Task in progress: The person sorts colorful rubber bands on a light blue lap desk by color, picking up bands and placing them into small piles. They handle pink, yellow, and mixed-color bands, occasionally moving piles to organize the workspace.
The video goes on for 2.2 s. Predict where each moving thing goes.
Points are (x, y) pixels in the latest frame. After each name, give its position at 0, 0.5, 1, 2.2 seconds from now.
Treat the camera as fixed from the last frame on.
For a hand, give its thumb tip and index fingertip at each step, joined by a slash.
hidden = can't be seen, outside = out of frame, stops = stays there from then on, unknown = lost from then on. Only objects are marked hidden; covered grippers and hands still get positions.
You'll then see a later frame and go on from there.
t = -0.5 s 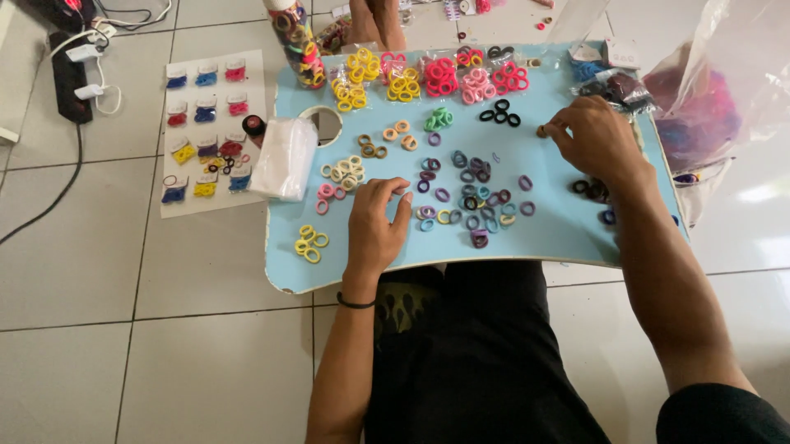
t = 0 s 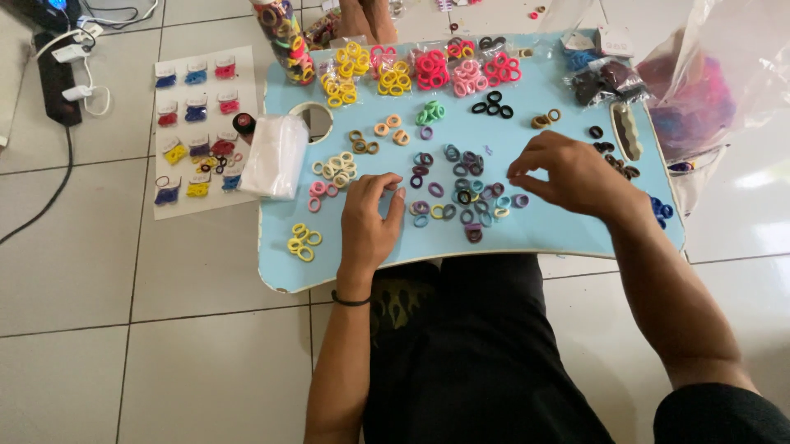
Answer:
black rubber band: (464, 196) (464, 196) (464, 196) (579, 160)
right hand: (514, 180)/(514, 174) (495, 188)/(496, 184) (469, 204)/(471, 198) (638, 144)/(639, 136)

